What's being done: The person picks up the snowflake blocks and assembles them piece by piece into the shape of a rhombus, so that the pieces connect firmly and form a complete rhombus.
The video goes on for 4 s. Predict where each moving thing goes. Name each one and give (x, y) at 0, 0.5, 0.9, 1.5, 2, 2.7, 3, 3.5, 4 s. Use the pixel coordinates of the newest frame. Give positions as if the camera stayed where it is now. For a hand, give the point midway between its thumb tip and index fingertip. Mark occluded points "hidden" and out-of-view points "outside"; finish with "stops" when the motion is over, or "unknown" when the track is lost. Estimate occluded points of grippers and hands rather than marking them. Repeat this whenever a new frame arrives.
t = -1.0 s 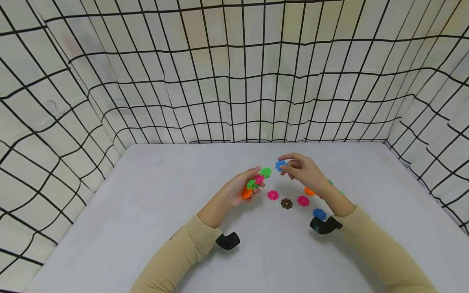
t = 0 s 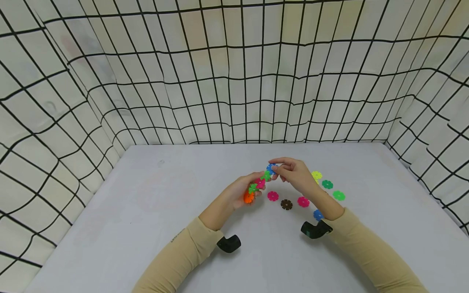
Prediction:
blue snowflake block: (271, 169) (271, 168) (271, 169) (271, 171) (267, 170) (263, 168) (260, 169) (260, 169) (265, 172)
pink snowflake block: (273, 196) (273, 196) (273, 196) (273, 196) (273, 196) (273, 196) (272, 196) (273, 193) (277, 181)
left hand: (257, 176) (259, 174) (261, 174) (260, 174) (256, 172) (250, 170) (248, 171) (249, 171) (253, 173)
right hand: (262, 164) (263, 164) (263, 166) (262, 168) (262, 167) (263, 189) (262, 194) (264, 191) (268, 178)

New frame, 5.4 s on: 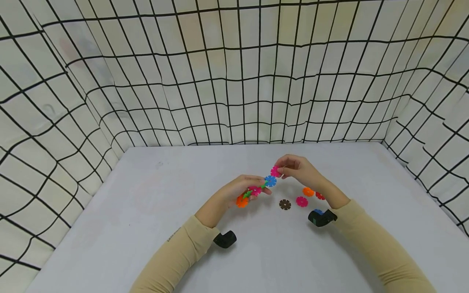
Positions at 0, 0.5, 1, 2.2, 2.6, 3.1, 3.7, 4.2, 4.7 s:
right hand: (268, 168) (269, 171) (272, 172) (276, 176) (275, 172) (279, 162) (290, 170) (290, 172) (288, 166)

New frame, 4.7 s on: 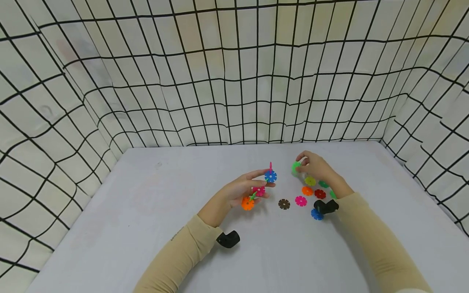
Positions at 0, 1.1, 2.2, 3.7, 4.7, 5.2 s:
blue snowflake block: (270, 176) (271, 179) (272, 183) (266, 184) stops
light green snowflake block: (297, 167) (285, 158) (274, 164) (270, 167) stops
right hand: (287, 165) (274, 156) (264, 161) (262, 161) (299, 163) (304, 171)

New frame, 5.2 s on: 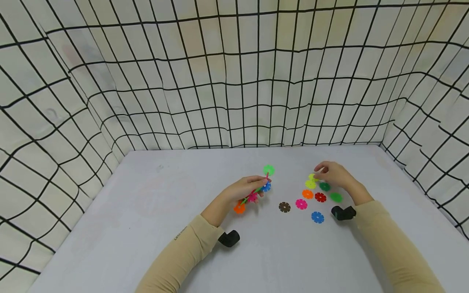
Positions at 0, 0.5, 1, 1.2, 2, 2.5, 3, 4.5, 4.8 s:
pink snowflake block: (267, 177) (267, 177) (268, 177) (269, 178) (272, 181) (272, 182) stops
light green snowflake block: (269, 170) (269, 171) (270, 170) (270, 171) (273, 175) (274, 175) stops
yellow snowflake block: (314, 177) (313, 177) (314, 175) (315, 172) (287, 161) (279, 165) (277, 167) stops
right hand: (304, 174) (304, 176) (304, 175) (304, 172) (277, 157) (269, 162) (268, 164) (270, 167) (271, 167)

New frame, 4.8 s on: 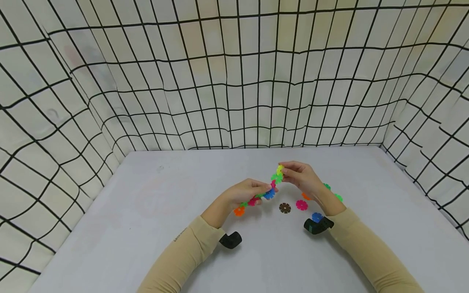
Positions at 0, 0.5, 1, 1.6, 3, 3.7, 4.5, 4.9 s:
multicolored snowflake block chain: (255, 200) (255, 199) (258, 198) (264, 194) (262, 173) (270, 176) (277, 179) (276, 178)
blue snowflake block: (269, 194) (269, 194) (271, 190) (276, 187) (270, 174) (279, 176) (286, 177) (285, 175)
pink snowflake block: (273, 186) (273, 185) (274, 182) (280, 180) (277, 171) (284, 170) (290, 170) (289, 169)
light green snowflake block: (277, 177) (277, 177) (276, 174) (283, 173) (284, 167) (289, 165) stops
yellow snowflake block: (280, 170) (280, 169) (279, 167) (286, 165) (290, 164) (296, 160) stops
left hand: (264, 190) (264, 189) (262, 188) (262, 184) (235, 168) (240, 174) (247, 182) (246, 182)
right hand: (271, 168) (271, 168) (270, 165) (276, 165) (282, 164) (286, 159) stops

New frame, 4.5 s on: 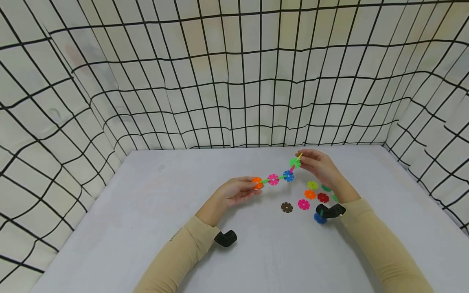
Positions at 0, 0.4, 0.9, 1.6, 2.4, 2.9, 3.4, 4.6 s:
multicolored snowflake block chain: (278, 178) (277, 177) (277, 176) (273, 171) (273, 172) (273, 174) (276, 177) (277, 182)
blue snowflake block: (288, 176) (287, 174) (288, 174) (281, 169) (282, 171) (282, 173) (285, 176) (291, 185)
pink snowflake block: (292, 169) (291, 169) (292, 168) (285, 163) (286, 165) (286, 168) (289, 171) hidden
yellow snowflake block: (313, 186) (313, 186) (313, 186) (313, 186) (312, 184) (312, 178) (292, 165) (269, 175)
right hand: (288, 156) (287, 156) (288, 156) (301, 177) (303, 184) (303, 175) (285, 162) (263, 173)

